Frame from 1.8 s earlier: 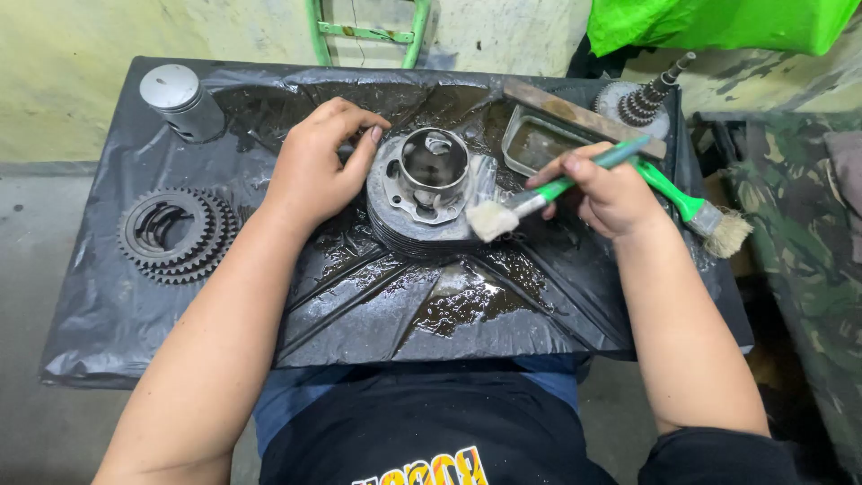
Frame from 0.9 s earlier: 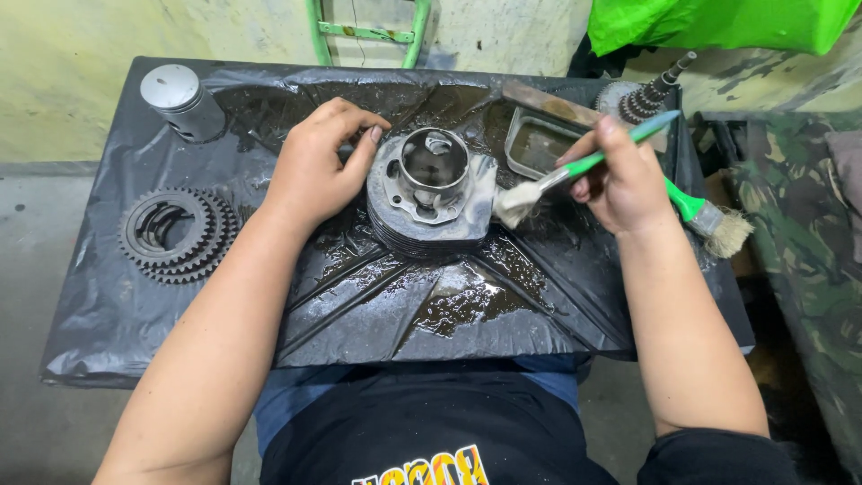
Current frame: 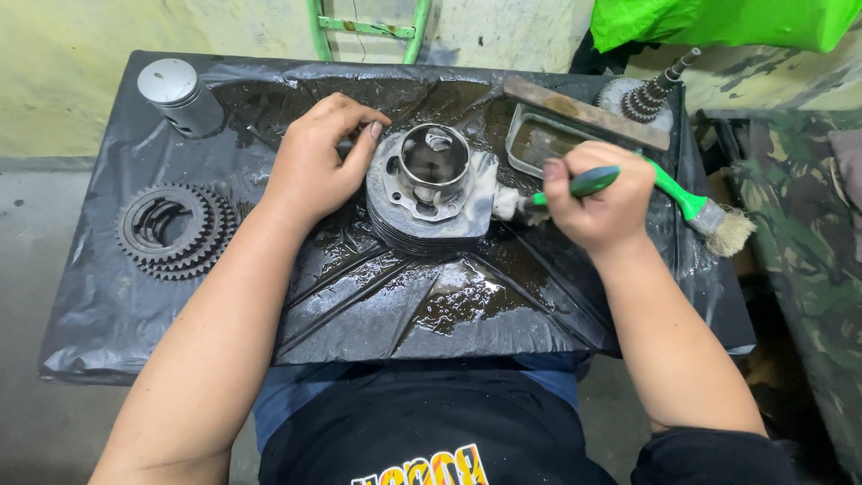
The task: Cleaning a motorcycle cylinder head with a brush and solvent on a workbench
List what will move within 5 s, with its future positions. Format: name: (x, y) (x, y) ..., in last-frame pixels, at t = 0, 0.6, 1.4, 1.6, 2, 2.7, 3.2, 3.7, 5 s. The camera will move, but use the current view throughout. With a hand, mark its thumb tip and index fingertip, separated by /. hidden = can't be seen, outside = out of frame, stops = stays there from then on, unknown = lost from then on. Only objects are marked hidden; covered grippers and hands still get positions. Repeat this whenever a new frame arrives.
green-handled paintbrush: (559, 194) (578, 206) (590, 179) (581, 182) (558, 189) (623, 170) (577, 172) (555, 209) (599, 140)
right hand: (546, 160)/(573, 198) (580, 185)/(569, 204) (597, 133)/(582, 167) (582, 135)/(576, 173) (557, 167)/(558, 177) (658, 145)/(629, 158) (567, 142)/(574, 152) (540, 213)/(540, 198) (609, 129)/(594, 127)

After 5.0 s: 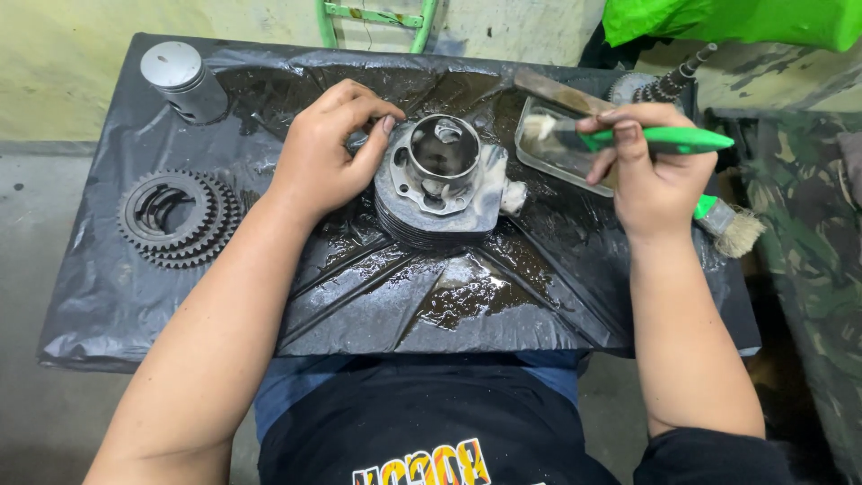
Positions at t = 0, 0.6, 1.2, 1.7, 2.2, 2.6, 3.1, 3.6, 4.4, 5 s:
green-handled paintbrush: (613, 136) (573, 188) (579, 207) (641, 164) (595, 171) (584, 179) (610, 170) (568, 169) (598, 149) (580, 147)
right hand: (624, 124)/(608, 122) (559, 165)/(558, 182) (568, 213)/(564, 209) (700, 144)/(649, 154) (591, 152)/(584, 177) (606, 179)/(571, 191) (618, 154)/(600, 170) (575, 164)/(568, 159) (625, 104)/(602, 129) (602, 105)/(577, 124)

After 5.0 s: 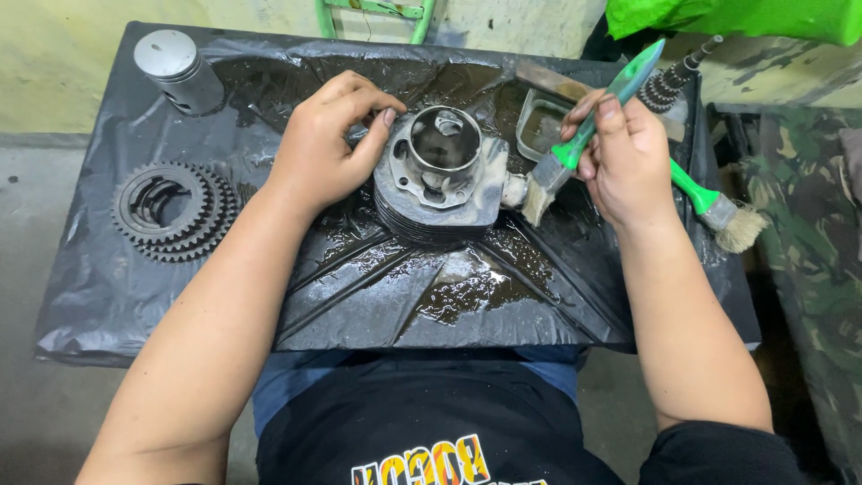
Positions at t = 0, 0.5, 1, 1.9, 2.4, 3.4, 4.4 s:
green-handled paintbrush: (582, 140) (633, 108) (578, 172) (638, 149) (603, 152) (597, 161) (590, 156)
right hand: (605, 97)/(579, 117) (692, 73)/(653, 86) (583, 153)/(564, 163) (703, 105)/(644, 120) (630, 124)/(593, 100) (621, 134)/(598, 117) (626, 133)/(612, 115)

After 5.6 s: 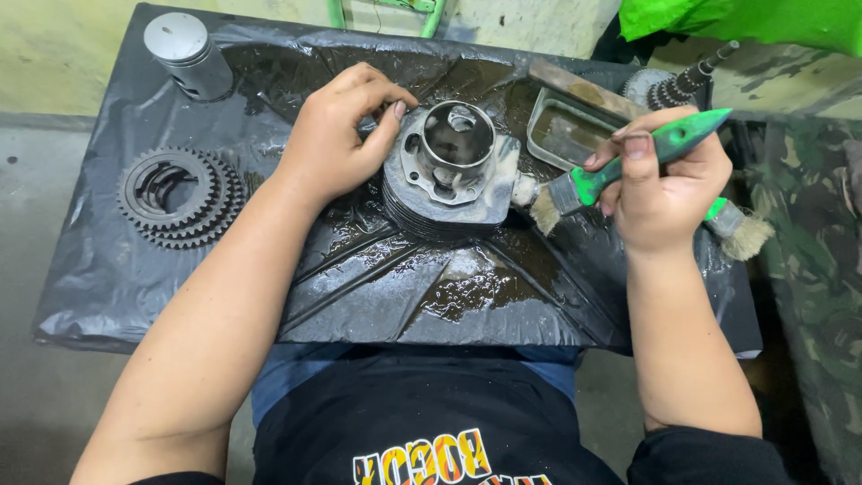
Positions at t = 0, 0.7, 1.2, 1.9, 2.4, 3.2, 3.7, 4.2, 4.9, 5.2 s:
green-handled paintbrush: (609, 174) (679, 110) (645, 149) (608, 146) (611, 180) (602, 195) (661, 172) (602, 203) (576, 202) (628, 192)
right hand: (634, 131)/(625, 139) (731, 112)/(747, 95) (714, 102)/(658, 112) (617, 142)/(634, 136) (606, 192)/(601, 188) (624, 220)/(597, 197) (772, 187)/(677, 175) (649, 203)/(597, 204) (610, 225)/(570, 212) (737, 203)/(637, 187)

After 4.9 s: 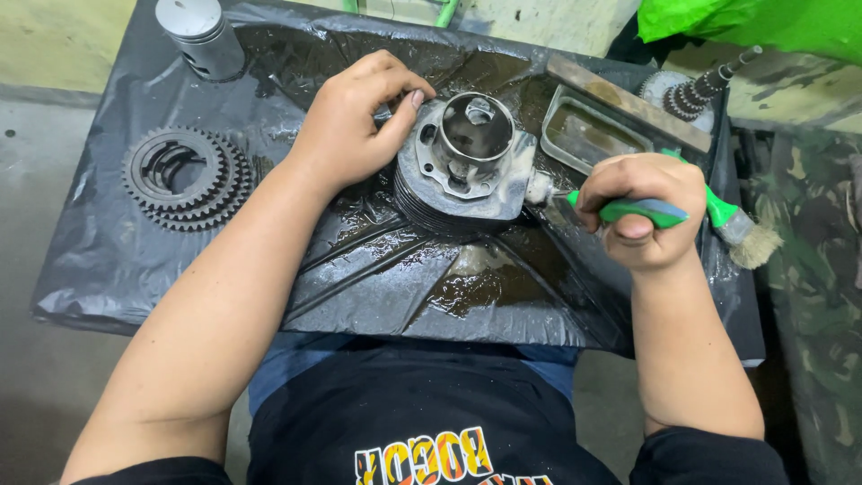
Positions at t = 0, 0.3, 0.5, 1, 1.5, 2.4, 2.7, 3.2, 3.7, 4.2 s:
green-handled paintbrush: (595, 202) (647, 195) (686, 179) (645, 174) (687, 136) (655, 116) (660, 134) (611, 149) (603, 163) (594, 196)
right hand: (633, 227)/(586, 213) (762, 210)/(655, 190) (809, 182)/(700, 175) (751, 160)/(673, 153) (772, 123)/(728, 113) (698, 105)/(679, 99) (745, 121)/(697, 113) (651, 139)/(630, 136) (636, 154)/(602, 168) (635, 171)/(596, 187)

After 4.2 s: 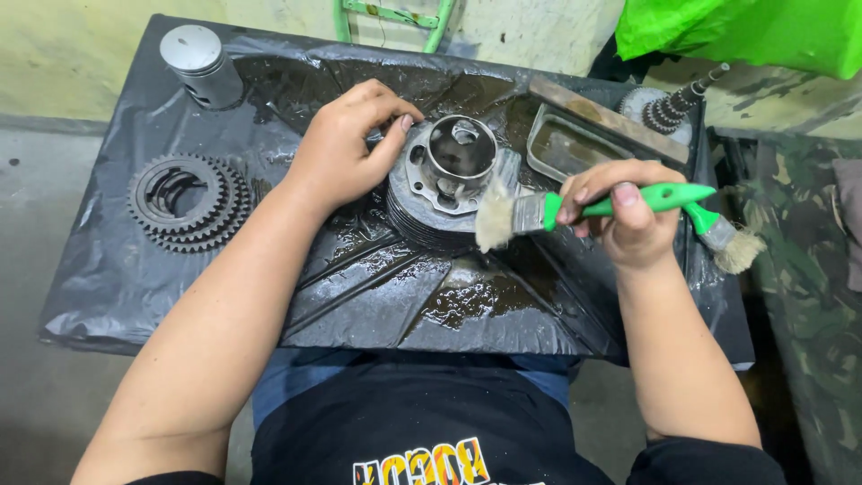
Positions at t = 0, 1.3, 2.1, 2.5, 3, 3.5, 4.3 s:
green-handled paintbrush: (575, 207) (575, 191) (588, 165) (588, 183) (591, 174) (590, 166) (593, 183)
right hand: (611, 184)/(577, 199) (604, 189)/(567, 194) (639, 137)/(599, 158) (640, 150)/(596, 177) (633, 156)/(594, 174) (629, 154)/(591, 173) (641, 165)/(593, 191)

